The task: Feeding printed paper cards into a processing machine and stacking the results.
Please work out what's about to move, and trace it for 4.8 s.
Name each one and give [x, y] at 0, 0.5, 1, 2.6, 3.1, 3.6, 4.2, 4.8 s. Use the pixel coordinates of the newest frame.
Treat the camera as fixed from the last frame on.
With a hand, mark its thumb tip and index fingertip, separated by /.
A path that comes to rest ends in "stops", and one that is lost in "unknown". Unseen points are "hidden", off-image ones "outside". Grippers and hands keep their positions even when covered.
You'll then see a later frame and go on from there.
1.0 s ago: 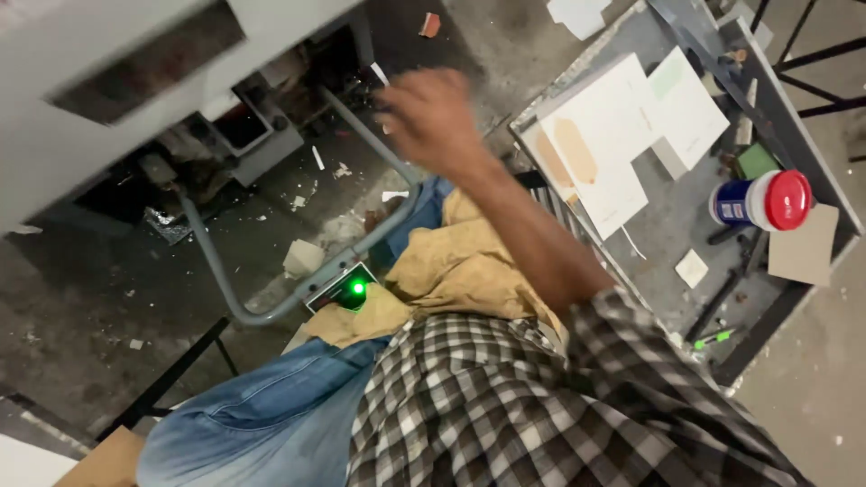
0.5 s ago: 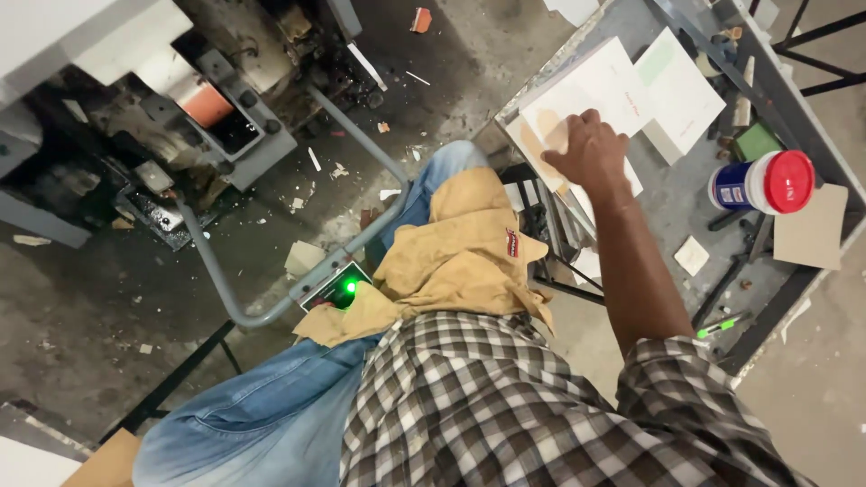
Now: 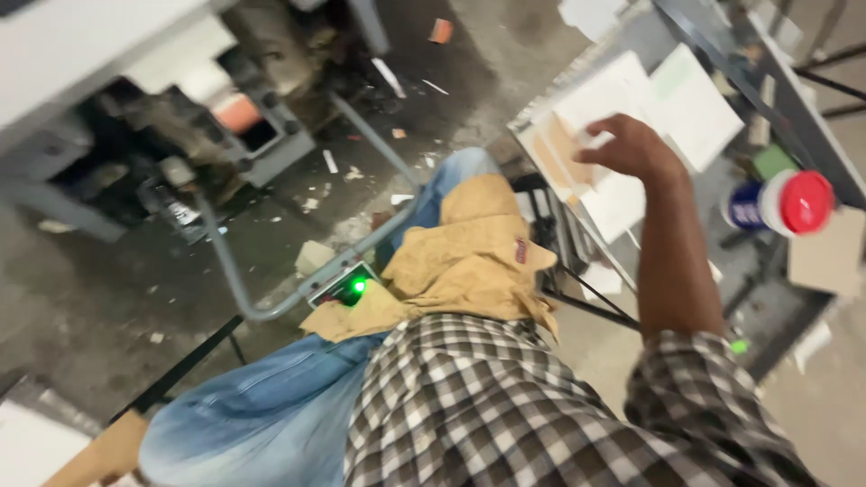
white printed card with tan patch: hidden [124, 12] [212, 102] hidden hidden hidden outside outside
white printed card with tan patch: [602, 115] [613, 115] [585, 64] hidden hidden hidden [141, 38] [197, 134]
white printed card with tan patch: hidden hidden [585, 112] [585, 112] [603, 110] [604, 118] [601, 115] [326, 88]
left hand: [122, 456]/[100, 449] [207, 134]/[193, 122] [257, 163]/[255, 143] unknown
right hand: [582, 161]/[595, 135] [603, 151]/[596, 145] [591, 118]/[576, 104] [338, 115]/[332, 82] [559, 160]/[582, 127] [576, 160]/[583, 134] [608, 146]/[604, 133] [410, 120]/[391, 101]

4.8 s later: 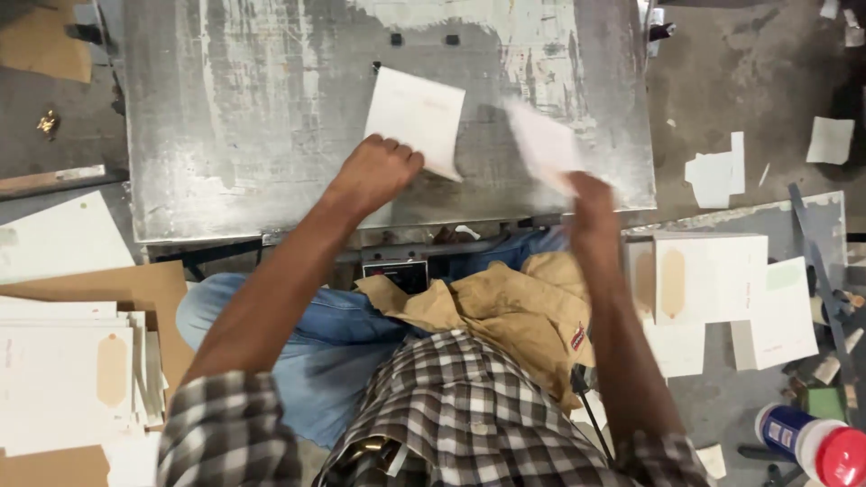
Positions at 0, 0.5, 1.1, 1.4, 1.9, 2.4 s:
white printed card with tan patch: [414, 122] [17, 328] [70, 355] hidden hidden hidden
white printed card with tan patch: [544, 146] [412, 99] [412, 34] hidden hidden hidden
white printed card with tan patch: [710, 279] [710, 279] [710, 279] [710, 279] [711, 262] [702, 252]
left hand: [404, 169]/[406, 163] [42, 371]/[47, 350] [123, 311]/[109, 295] [157, 241]/[147, 222] [185, 213]/[177, 190] [203, 235]/[194, 214]
right hand: [575, 200]/[568, 178] [449, 156]/[430, 138] [424, 100]/[428, 60] [556, 185]/[573, 162] [652, 281]/[682, 269] [653, 273]/[670, 259]

